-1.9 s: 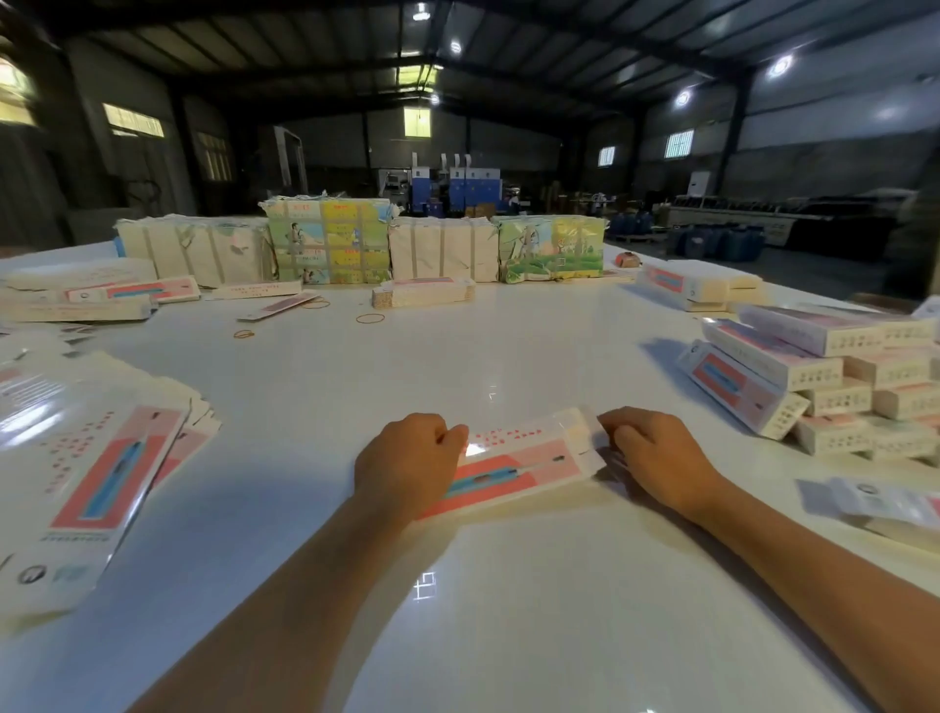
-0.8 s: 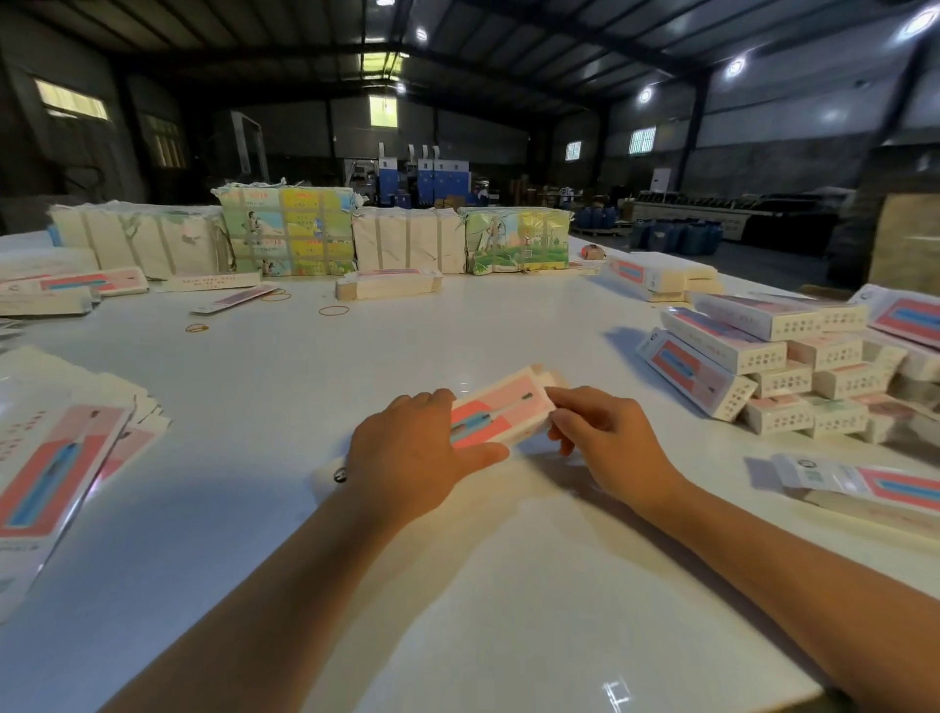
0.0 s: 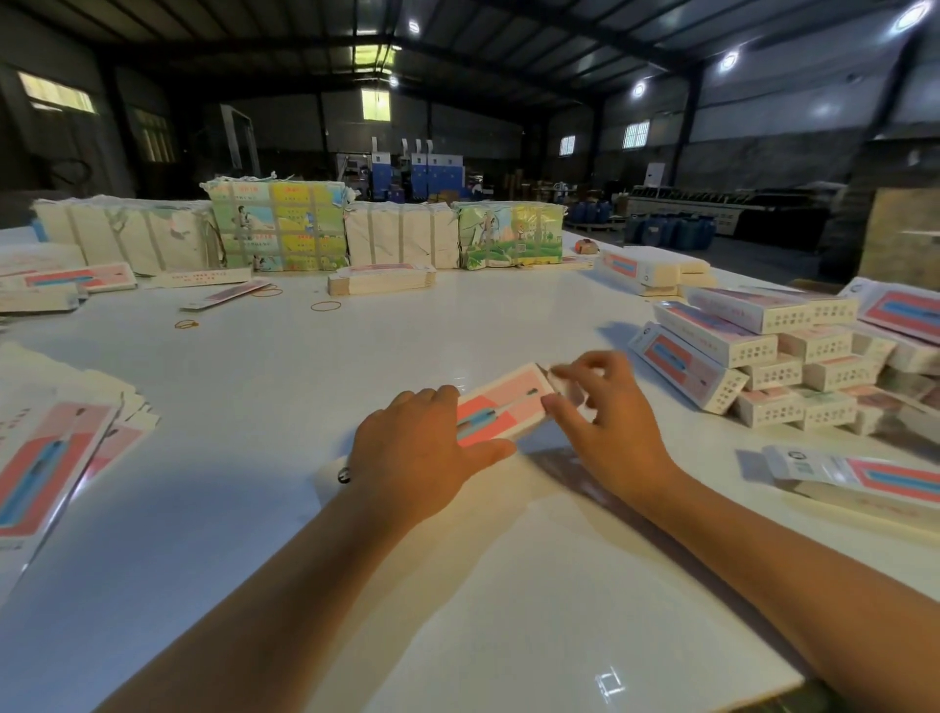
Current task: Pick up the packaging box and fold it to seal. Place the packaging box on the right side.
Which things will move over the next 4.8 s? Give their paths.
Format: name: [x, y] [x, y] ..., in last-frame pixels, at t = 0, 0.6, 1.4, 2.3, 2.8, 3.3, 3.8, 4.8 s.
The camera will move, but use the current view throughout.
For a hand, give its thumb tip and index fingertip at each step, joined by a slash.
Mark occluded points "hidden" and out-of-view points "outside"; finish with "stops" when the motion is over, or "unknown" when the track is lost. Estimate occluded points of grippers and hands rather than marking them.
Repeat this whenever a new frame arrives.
pink and white toothbrush box: [455, 428] [467, 437] [467, 440] [455, 424] [661, 225] [864, 296] [880, 313] [880, 313]
pink and white toothbrush box: [29, 470] [29, 470] [29, 470] [29, 470] [29, 470] [29, 470] [29, 470] outside
left hand: [510, 432]/[460, 406] [529, 445]/[481, 395] [530, 453]/[489, 387] [514, 432]/[467, 382] [518, 459]/[498, 439] [515, 459]/[509, 443] [492, 453]/[489, 435] [113, 482]/outside
right hand: [548, 390]/[548, 359] [545, 384]/[538, 387] [570, 382]/[545, 386] [536, 410]/[536, 340] [658, 294]/[668, 265] [886, 316]/[908, 309] [525, 419]/[519, 428] [536, 438]/[531, 459]

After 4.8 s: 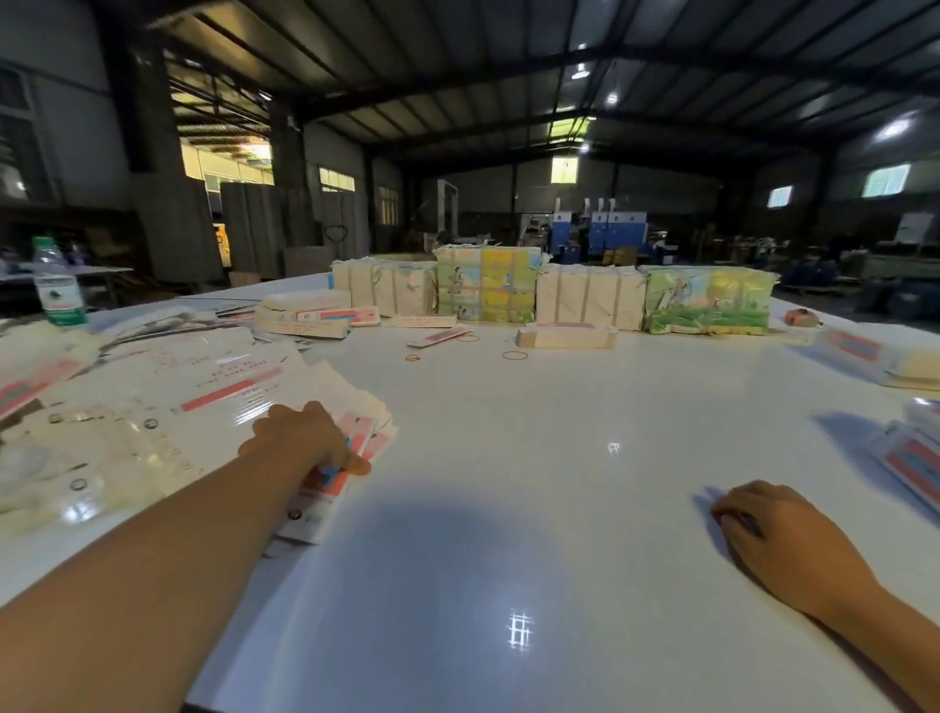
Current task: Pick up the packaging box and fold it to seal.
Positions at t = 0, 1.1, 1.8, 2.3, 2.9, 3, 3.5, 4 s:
pink and white toothbrush box: [316, 468] [614, 479] [642, 492] [650, 488] [660, 496] [663, 498] [688, 493] [683, 499]
pink and white toothbrush box: hidden [572, 462] [612, 519] [608, 510] stops
left hand: [372, 471]/[311, 423] [630, 441]/[611, 435] [721, 544]/[688, 430] [692, 500]/[669, 456] [729, 505]/[684, 446] [731, 505]/[685, 443] [746, 505]/[714, 444] [777, 533]/[719, 439]
right hand: [729, 525]/[721, 546] [768, 481]/[749, 471] [737, 498]/[735, 502] [756, 476]/[764, 469] [742, 480]/[714, 452] [742, 482]/[713, 465] [744, 466]/[725, 433] [744, 463]/[716, 436]

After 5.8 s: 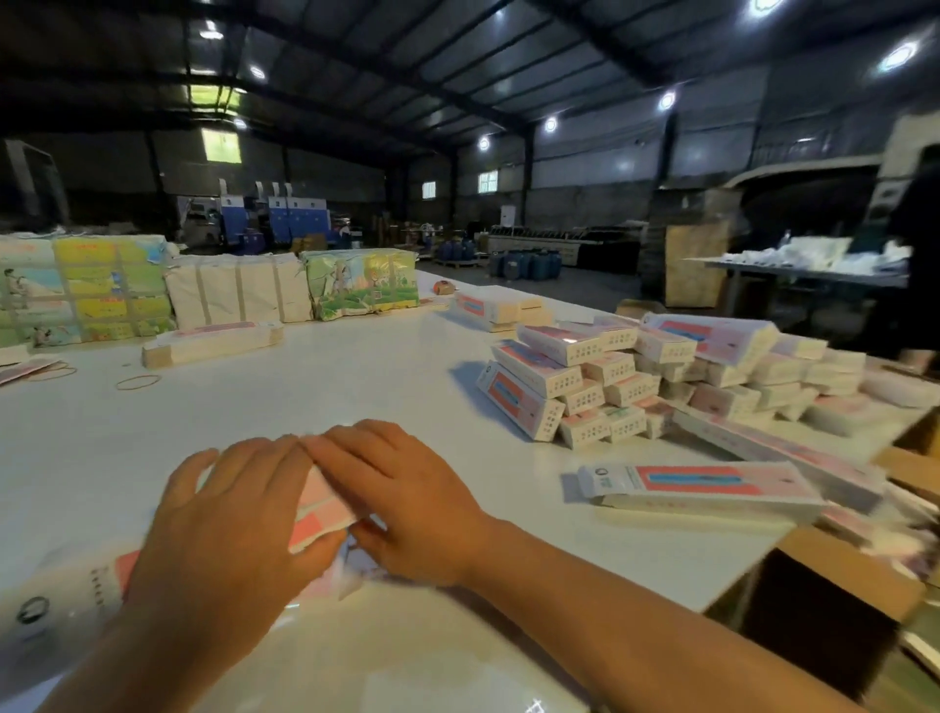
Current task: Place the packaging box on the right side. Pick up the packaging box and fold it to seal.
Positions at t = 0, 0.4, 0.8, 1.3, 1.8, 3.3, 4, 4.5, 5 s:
pink and white toothbrush box: [206, 551] [588, 228] [657, 317] [607, 330] stops
pink and white toothbrush box: hidden hidden hidden [147, 590] [164, 600] [161, 574] [202, 527] [184, 535] [206, 542]
right hand: [345, 506]/[316, 432] [584, 280]/[605, 264] [668, 318]/[684, 310] [380, 491]/[379, 489] [402, 478]/[407, 509] [378, 429]/[365, 474] [403, 435]/[384, 438] [364, 458]/[346, 463] [361, 459]/[351, 432]

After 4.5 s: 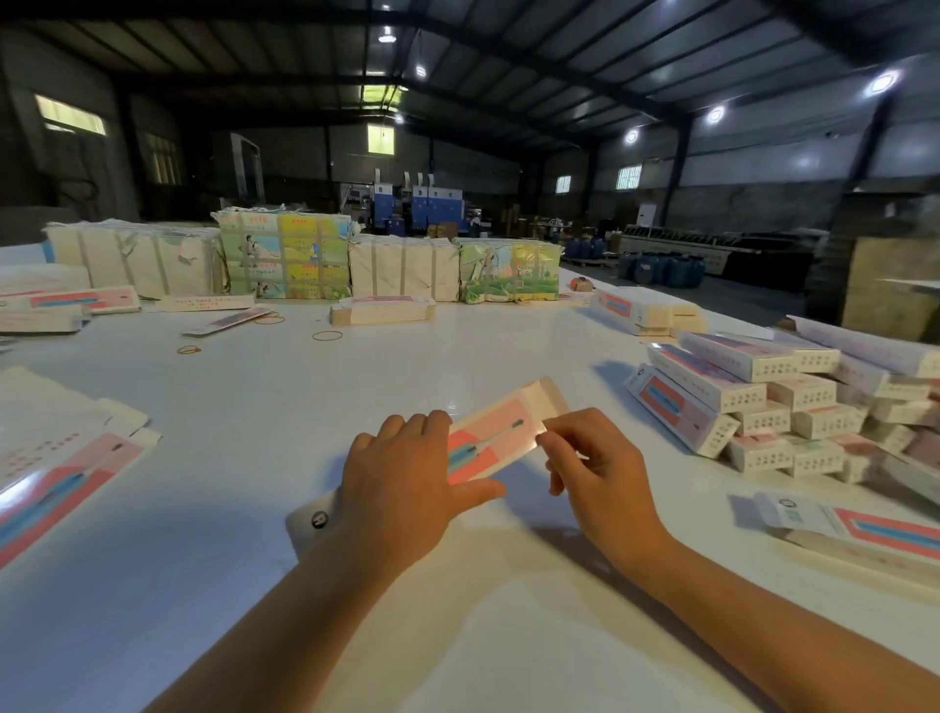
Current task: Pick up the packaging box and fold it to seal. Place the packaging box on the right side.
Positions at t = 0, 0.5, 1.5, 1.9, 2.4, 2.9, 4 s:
pink and white toothbrush box: [441, 460] [446, 471] [443, 479] [421, 446] [433, 458] [404, 467] [808, 239]
left hand: [502, 489]/[449, 423] [513, 487]/[461, 428] [522, 472]/[472, 419] [479, 442]/[438, 383] [494, 449]/[456, 394] [457, 440]/[424, 398] [506, 490]/[511, 467]
right hand: [544, 433]/[530, 433] [539, 433]/[533, 406] [542, 409]/[514, 418] [517, 379]/[489, 382] [508, 400]/[504, 364] [486, 427]/[487, 396] [823, 276]/[841, 268]

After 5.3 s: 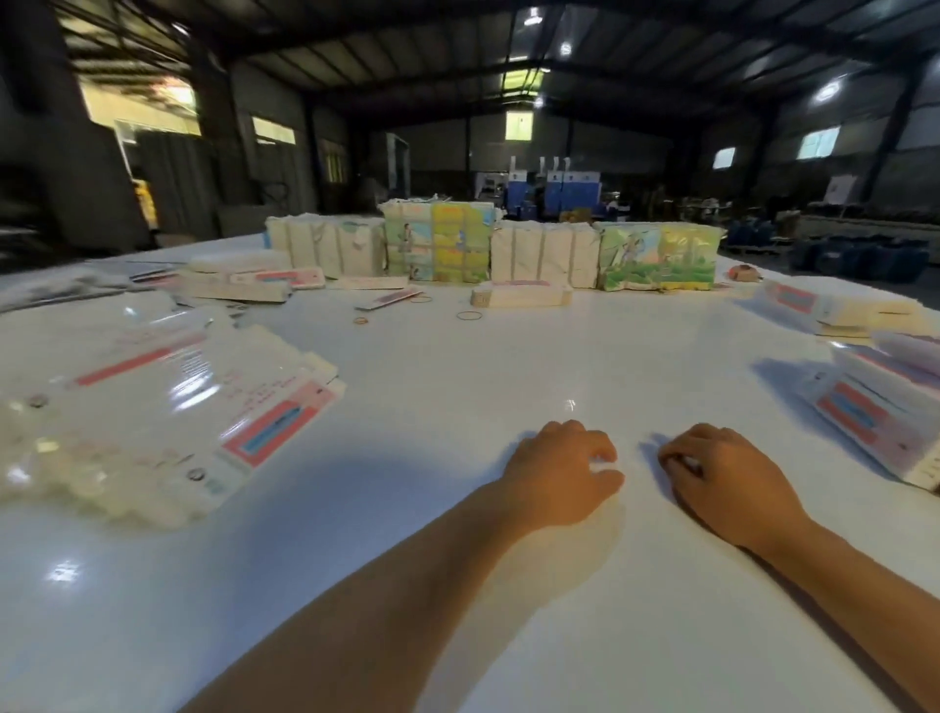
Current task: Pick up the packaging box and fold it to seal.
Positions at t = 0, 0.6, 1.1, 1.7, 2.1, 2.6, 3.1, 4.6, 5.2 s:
pink and white toothbrush box: [261, 423] [253, 433] [260, 433] [597, 475] [593, 481] [600, 484] [588, 439] [600, 446] [597, 451]
left hand: [615, 465]/[612, 451] [309, 436]/[246, 387] [279, 414]/[247, 382] [597, 415]/[579, 455] [589, 416]/[568, 451] [643, 442]/[603, 448] [647, 462]/[596, 417] [680, 469]/[614, 414] [680, 466]/[617, 400]
right hand: [674, 464]/[668, 482] [674, 469]/[669, 493] [669, 458]/[687, 494] [676, 471]/[667, 454] [683, 434]/[670, 454] [671, 460]/[657, 458] [715, 412]/[696, 424] [707, 405]/[770, 368] [720, 402]/[677, 419]

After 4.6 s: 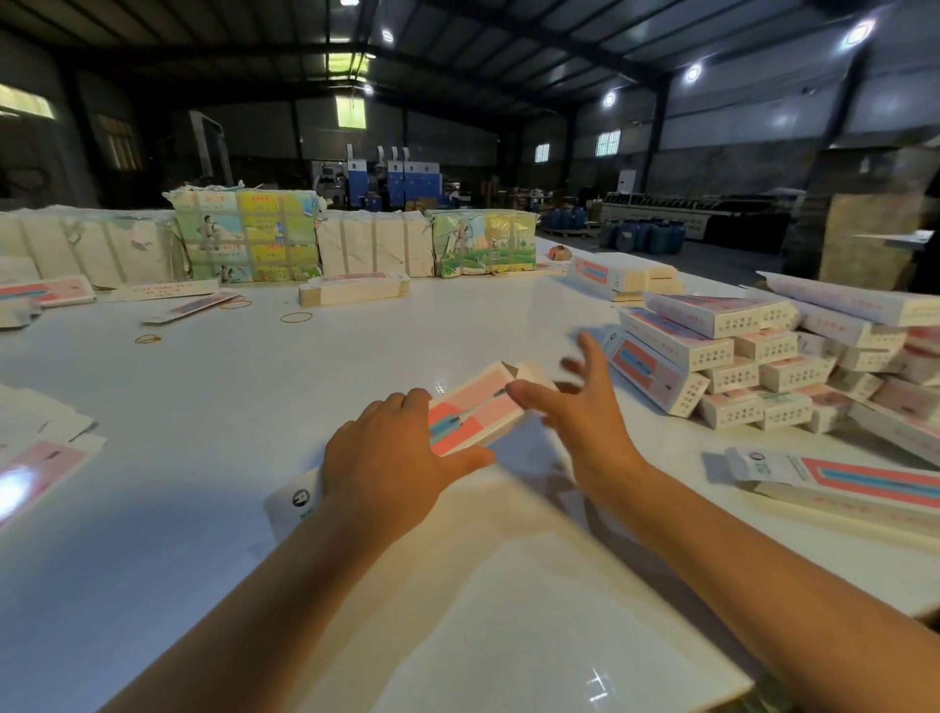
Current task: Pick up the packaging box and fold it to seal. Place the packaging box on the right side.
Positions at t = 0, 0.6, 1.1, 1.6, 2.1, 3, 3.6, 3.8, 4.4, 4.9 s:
pink and white toothbrush box: [419, 441] [414, 447] [415, 446] [412, 453] [400, 448] [385, 433] [810, 295] [785, 293] hidden hidden
left hand: [490, 449]/[435, 404] [493, 445]/[435, 389] [487, 447]/[433, 397] [492, 446]/[437, 407] [474, 431]/[417, 402] [455, 444]/[402, 393] [482, 473]/[485, 455] [488, 470]/[481, 467] [468, 464]/[468, 449] [19, 486]/outside
right hand: [514, 380]/[563, 336] [523, 375]/[487, 399] [536, 395]/[502, 415] [513, 389]/[498, 409] [506, 395]/[493, 409] [495, 431]/[472, 368] [809, 298]/[827, 292] [811, 261]/[822, 244] [531, 435]/[540, 456] [539, 438]/[537, 454]

